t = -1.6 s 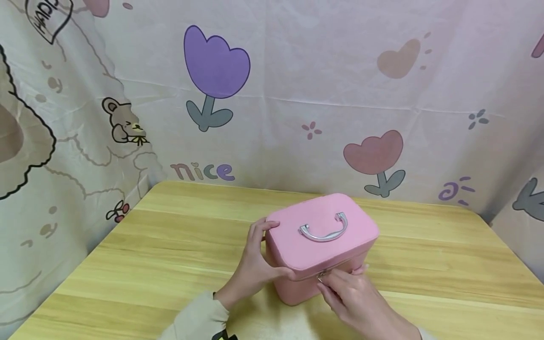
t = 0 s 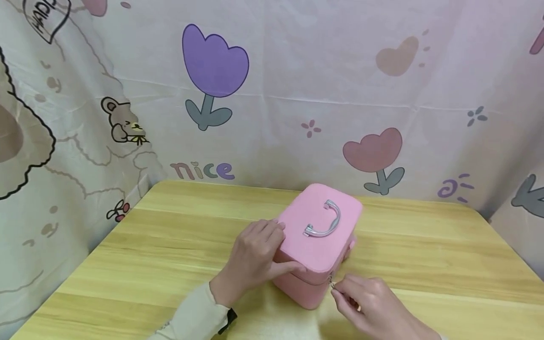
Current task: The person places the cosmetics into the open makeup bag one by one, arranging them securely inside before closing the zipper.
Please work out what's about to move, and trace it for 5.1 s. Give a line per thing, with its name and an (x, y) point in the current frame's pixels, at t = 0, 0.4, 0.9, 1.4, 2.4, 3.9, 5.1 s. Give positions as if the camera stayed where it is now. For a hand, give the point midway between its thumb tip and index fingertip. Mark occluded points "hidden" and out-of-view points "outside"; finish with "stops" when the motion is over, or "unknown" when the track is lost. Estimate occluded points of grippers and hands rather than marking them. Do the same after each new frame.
left hand: (287, 259) (297, 261) (311, 264) (309, 255) (289, 240) (307, 247) (308, 249)
right hand: (332, 301) (334, 302) (330, 300) (333, 300) (355, 291) (342, 296) (333, 283)

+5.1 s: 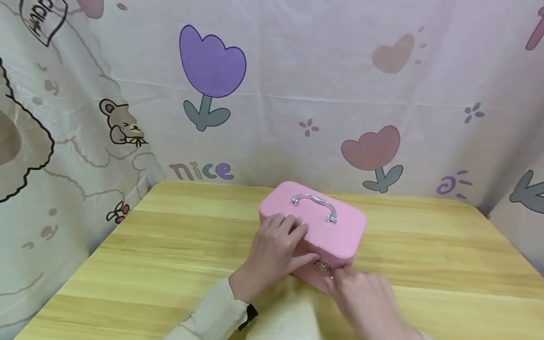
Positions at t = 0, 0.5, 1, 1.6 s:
left hand: (307, 247) (306, 244) (283, 236) unknown
right hand: (332, 280) (348, 207) (339, 210) unknown

